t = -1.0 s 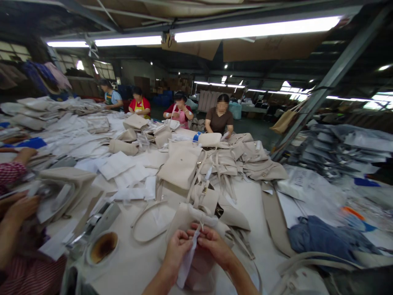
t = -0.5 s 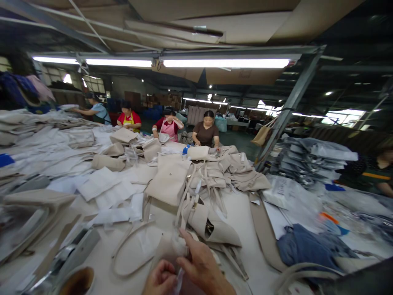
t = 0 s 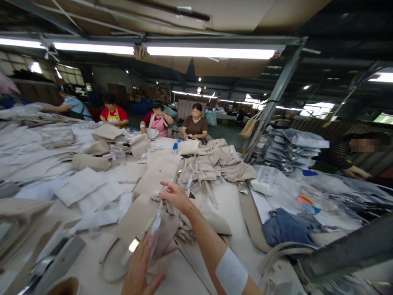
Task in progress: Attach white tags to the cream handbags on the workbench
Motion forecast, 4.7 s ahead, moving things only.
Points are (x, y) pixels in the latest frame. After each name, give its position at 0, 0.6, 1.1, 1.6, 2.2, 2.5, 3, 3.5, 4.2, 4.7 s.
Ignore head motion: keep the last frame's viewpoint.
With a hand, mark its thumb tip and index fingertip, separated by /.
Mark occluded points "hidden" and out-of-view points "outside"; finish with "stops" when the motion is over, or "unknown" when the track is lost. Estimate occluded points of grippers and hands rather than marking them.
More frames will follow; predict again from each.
cream handbag with gold clasp and white-wrapped tab: (146, 229) (155, 208) (155, 206) (153, 205) (148, 209) stops
cream handbag with gold clasp and top handle: (206, 220) (204, 216) (204, 202) (193, 224) (195, 246) (202, 257) (201, 274) (187, 277) outside outside
left hand: (160, 269)/(154, 237) (158, 227)/(164, 207) (156, 220)/(165, 205) (158, 218)/(163, 209) (179, 241)/(181, 231) (182, 238)/(179, 246) (180, 249)/(177, 253) (158, 252)/(162, 246) (144, 254)/(156, 252) (171, 241)/(172, 244)
right hand: (160, 194)/(161, 184) (195, 222)/(188, 208) (217, 197)/(213, 195) (208, 237)/(201, 231) (211, 266)/(205, 258) (216, 273)/(217, 256) (215, 286)/(208, 269) (188, 263)/(194, 265) (182, 291)/(180, 280) outside

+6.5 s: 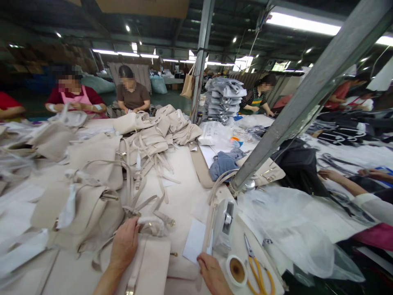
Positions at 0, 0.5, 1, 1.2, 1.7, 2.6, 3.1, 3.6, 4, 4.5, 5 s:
cream handbag with gold clasp and top handle: (141, 264) (141, 250) (142, 259) (135, 268) (106, 288) outside outside stops
left hand: (138, 225)/(140, 220) (138, 227)/(140, 221) (140, 222)/(143, 221) (140, 223)/(143, 223) (117, 239)/(124, 238) (146, 272)/(147, 266) (149, 279)/(145, 272) (147, 280)/(145, 280) (144, 277)/(139, 273) (146, 279)/(142, 272) (149, 290)/(147, 271)

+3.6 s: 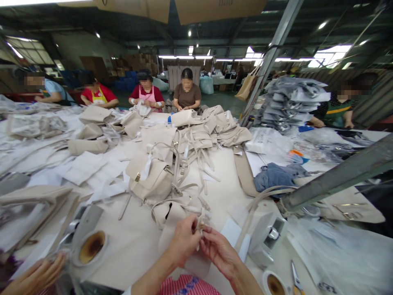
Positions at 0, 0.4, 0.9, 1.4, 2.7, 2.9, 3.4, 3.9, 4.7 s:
left hand: (197, 235)/(197, 233) (195, 232)/(192, 227) (197, 233)/(193, 228) (200, 241)/(196, 230) (192, 226)/(195, 232) (198, 234)/(200, 239) (202, 234)/(197, 239) (200, 214)/(197, 219) (201, 227)/(195, 232)
right hand: (201, 233)/(200, 227) (198, 235)/(198, 225) (197, 233)/(199, 227) (197, 232)/(203, 233) (199, 245)/(200, 247) (200, 251)/(206, 251) (196, 269)/(202, 267) (207, 276)/(203, 275) (281, 284)/(285, 282)

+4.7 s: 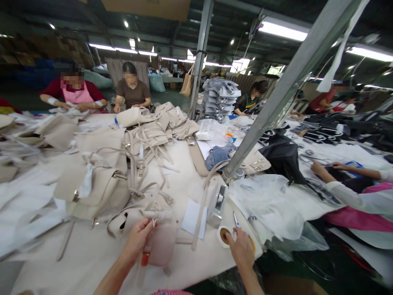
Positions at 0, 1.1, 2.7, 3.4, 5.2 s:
cream handbag with gold clasp and top handle: (147, 236) (145, 235) (142, 234) hidden (134, 230)
thin white paper tag sheet: (194, 219) (194, 219) (190, 218) (190, 218) (144, 240)
right hand: (228, 233)/(231, 231) (192, 223)/(191, 220) (197, 220)/(196, 224) (196, 218)/(197, 223) (162, 238)/(153, 234)

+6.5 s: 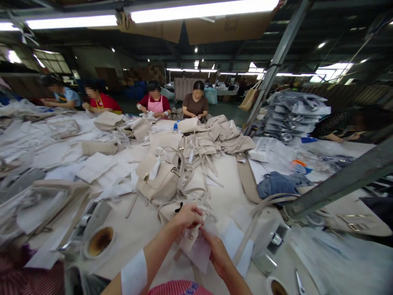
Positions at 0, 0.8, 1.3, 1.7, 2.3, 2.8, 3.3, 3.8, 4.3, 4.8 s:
thin white paper tag sheet: (200, 248) (196, 248) (195, 245) (198, 248) (196, 250) (194, 251) (195, 253) (196, 248) (199, 256) (213, 252)
left hand: (203, 224)/(201, 215) (199, 228)/(198, 220) (189, 224)/(184, 231) (195, 244)/(195, 243) (195, 253)/(193, 245) (190, 251)/(184, 247) (184, 256)/(187, 250) (186, 264)/(196, 253) (200, 239)/(197, 242) unknown
right hand: (203, 230)/(197, 231) (198, 243)/(195, 234) (198, 239)/(197, 232) (197, 240)/(196, 233) (198, 235)/(196, 235) (199, 230)/(199, 230) (201, 232)/(202, 230) (201, 232)/(202, 229) (202, 232)/(205, 233) (211, 250)/(212, 244)

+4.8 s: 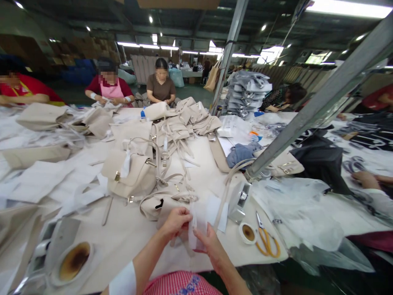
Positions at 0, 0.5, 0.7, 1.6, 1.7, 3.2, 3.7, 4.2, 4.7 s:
thin white paper tag sheet: (198, 227) (199, 223) (196, 226) (185, 229) (184, 228) (183, 223) (184, 222) (181, 220) (180, 217)
right hand: (196, 226)/(196, 220) (198, 232)/(201, 221) (196, 243)/(193, 224) (189, 208)/(191, 213) (189, 207)/(190, 214) (245, 208)/(241, 212) unknown

